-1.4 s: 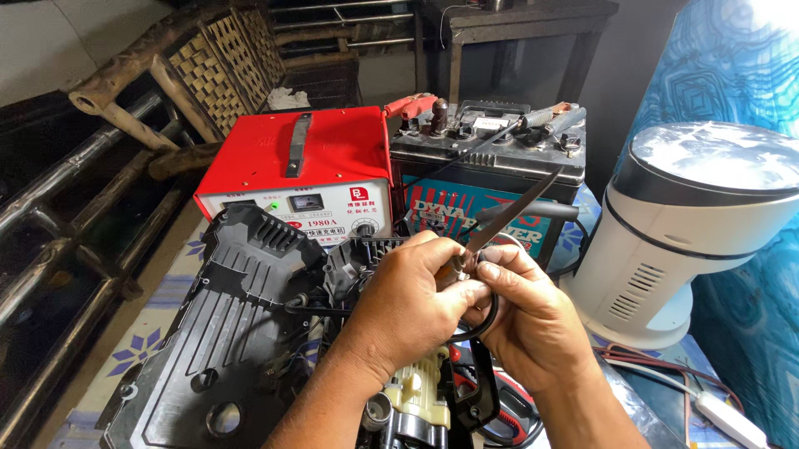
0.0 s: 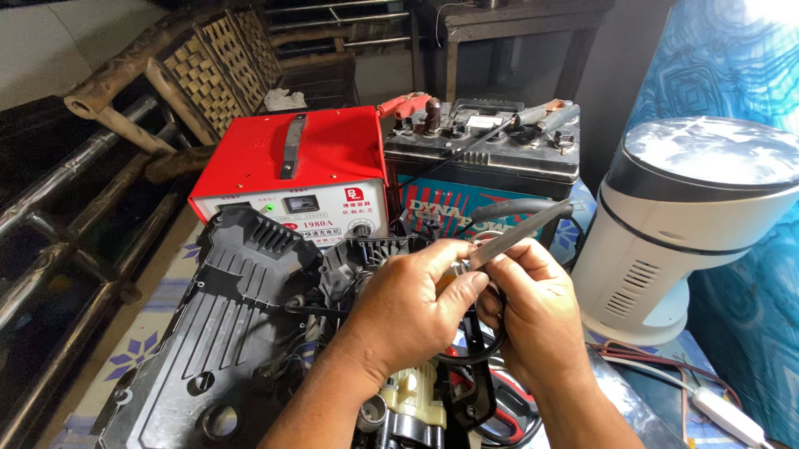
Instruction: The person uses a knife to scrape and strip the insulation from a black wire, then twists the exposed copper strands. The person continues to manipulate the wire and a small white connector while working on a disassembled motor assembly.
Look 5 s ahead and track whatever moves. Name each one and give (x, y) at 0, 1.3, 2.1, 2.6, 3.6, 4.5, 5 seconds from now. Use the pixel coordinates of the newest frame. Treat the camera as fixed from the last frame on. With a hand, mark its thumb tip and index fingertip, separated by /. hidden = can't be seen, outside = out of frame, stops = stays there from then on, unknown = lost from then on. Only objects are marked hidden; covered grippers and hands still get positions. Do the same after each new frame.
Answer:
pointed steel knife: (502, 243) (443, 213) (497, 250) (495, 245) (498, 249) stops
left hand: (481, 279)/(476, 260) (449, 248)/(439, 249) (468, 273)/(461, 288) (470, 272)/(472, 268) (471, 275)/(481, 259) (473, 278)/(476, 253) (471, 280)/(473, 250)
right hand: (496, 254)/(487, 253) (482, 262)/(466, 250) (495, 255)/(483, 243) (489, 259)/(481, 251) (491, 255)/(483, 247) (491, 260)/(487, 246) (485, 265)/(477, 251)

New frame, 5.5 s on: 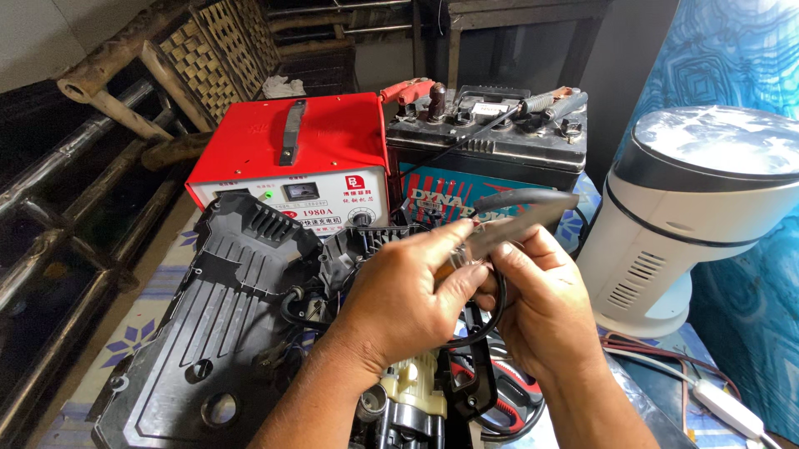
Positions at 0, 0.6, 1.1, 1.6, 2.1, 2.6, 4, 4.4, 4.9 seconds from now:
pointed steel knife: (497, 234) (451, 202) (444, 186) (442, 186) (487, 219) (500, 239) (460, 204) (463, 206) (474, 213)
black wire: (499, 306) (498, 328) (503, 311) (497, 317) (496, 310) (493, 316) (490, 324) (485, 329) (478, 333)
left hand: (483, 269)/(470, 220) (455, 245)/(450, 248) (450, 236)/(449, 251) (449, 237)/(448, 249) (475, 266)/(479, 249) (477, 269)/(483, 260) (454, 250)/(443, 249) (456, 247)/(445, 246) (439, 253)/(434, 250)
right hand: (506, 241)/(494, 230) (478, 257)/(466, 261) (483, 253)/(466, 261) (481, 254)/(464, 263) (486, 249)/(479, 247) (486, 255)/(482, 245) (479, 250)/(471, 248) (467, 256)/(457, 252) (463, 266)/(455, 258)

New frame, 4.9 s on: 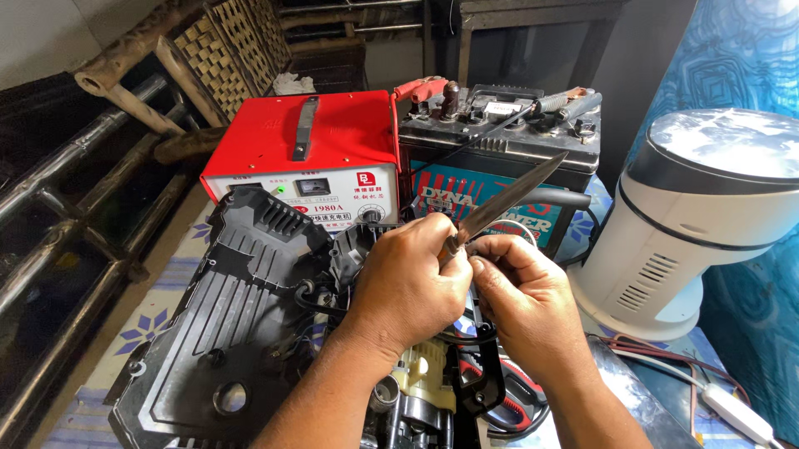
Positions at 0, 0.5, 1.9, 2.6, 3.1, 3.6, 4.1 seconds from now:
pointed steel knife: (489, 212) (456, 191) (468, 193) (458, 191) (448, 183) (464, 189) (517, 240)
black wire: (491, 332) (498, 330) (515, 315) (499, 335) (512, 317) (519, 315) (520, 310)
left hand: (454, 251)/(448, 248) (463, 233)/(457, 227) (473, 231)/(458, 233) (463, 233)/(456, 242) (454, 222)/(444, 231) (465, 235)/(457, 242) (496, 273)/(479, 280)
right hand: (476, 265)/(468, 257) (486, 257)/(475, 249) (504, 250)/(485, 252) (477, 262)/(472, 260) (497, 251)/(481, 253) (511, 247)/(488, 248) (516, 244)/(502, 238)

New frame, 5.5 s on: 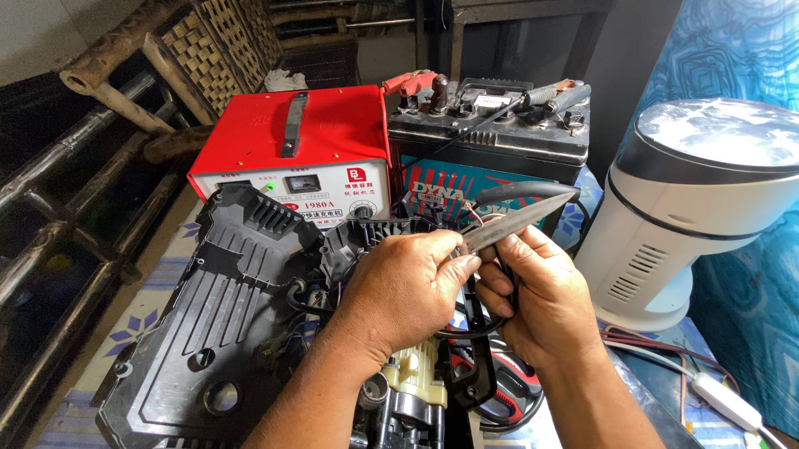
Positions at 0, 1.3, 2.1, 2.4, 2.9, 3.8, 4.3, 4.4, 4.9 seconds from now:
black wire: (513, 303) (517, 301) (513, 297) (513, 295) (509, 297) (496, 324) stops
left hand: (475, 258)/(458, 266) (479, 268)/(469, 271) (481, 265)/(469, 271) (478, 259)/(463, 267) (476, 255)/(454, 267) (472, 251)/(452, 266) (473, 249)/(456, 262) (471, 251)/(455, 262) (474, 249)/(472, 252)

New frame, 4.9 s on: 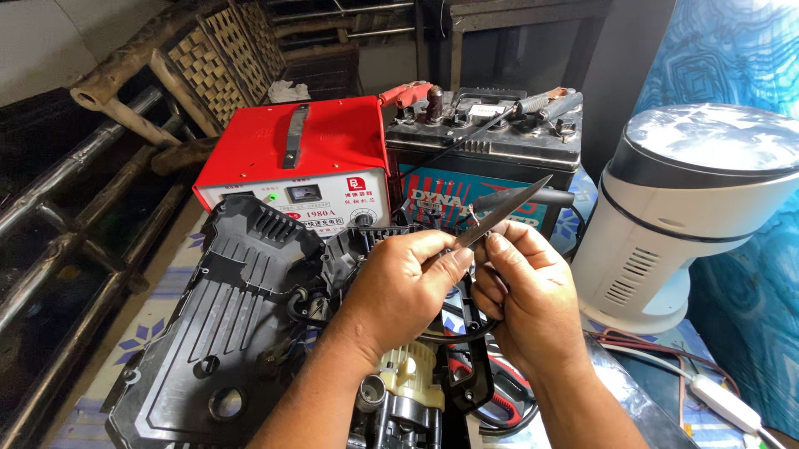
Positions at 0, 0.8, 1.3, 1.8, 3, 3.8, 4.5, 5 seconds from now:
pointed steel knife: (488, 222) (434, 201) (439, 200) (434, 200) (438, 198) (406, 184) (414, 191) (479, 218)
black wire: (489, 327) (474, 334) (492, 306) (498, 316) (500, 320) (484, 339) (489, 327) (487, 333)
left hand: (467, 256)/(466, 260) (449, 242)/(440, 253) (454, 241)/(448, 248) (449, 236)/(441, 254) (445, 241)/(443, 251) (413, 217)/(415, 209) (438, 224)/(434, 239) (463, 251)/(467, 249)
right hand: (497, 240)/(486, 233) (461, 263)/(461, 257) (477, 240)/(467, 264) (474, 261)/(459, 266) (479, 254)/(460, 273) (467, 256)/(461, 253) (469, 258)/(448, 270) (481, 250)/(471, 241)

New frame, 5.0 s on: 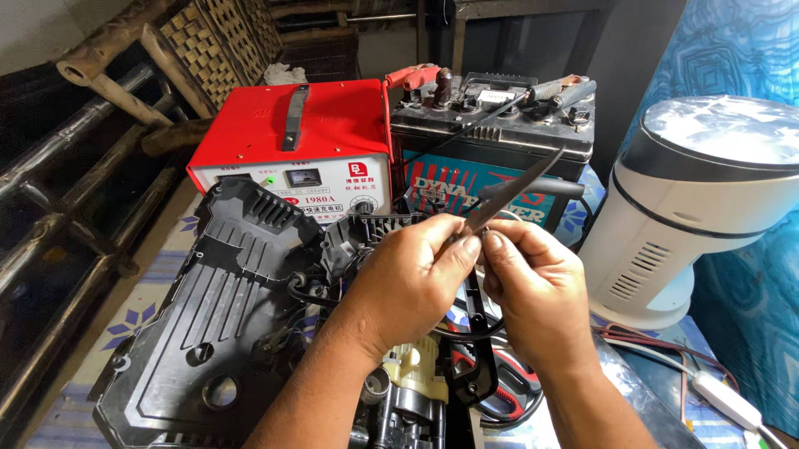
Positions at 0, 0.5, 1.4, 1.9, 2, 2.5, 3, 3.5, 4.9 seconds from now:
pointed steel knife: (493, 206) (505, 231) (508, 230) (509, 228) (510, 228) (506, 225) (512, 230) (509, 232) (499, 222)
left hand: (476, 240)/(478, 239) (478, 255)/(465, 271) (479, 256)/(474, 268) (478, 253)/(484, 251) (478, 252)/(484, 248) (475, 253)/(483, 254) (478, 257)/(486, 220) (470, 260)/(468, 215) (469, 249)/(474, 207)

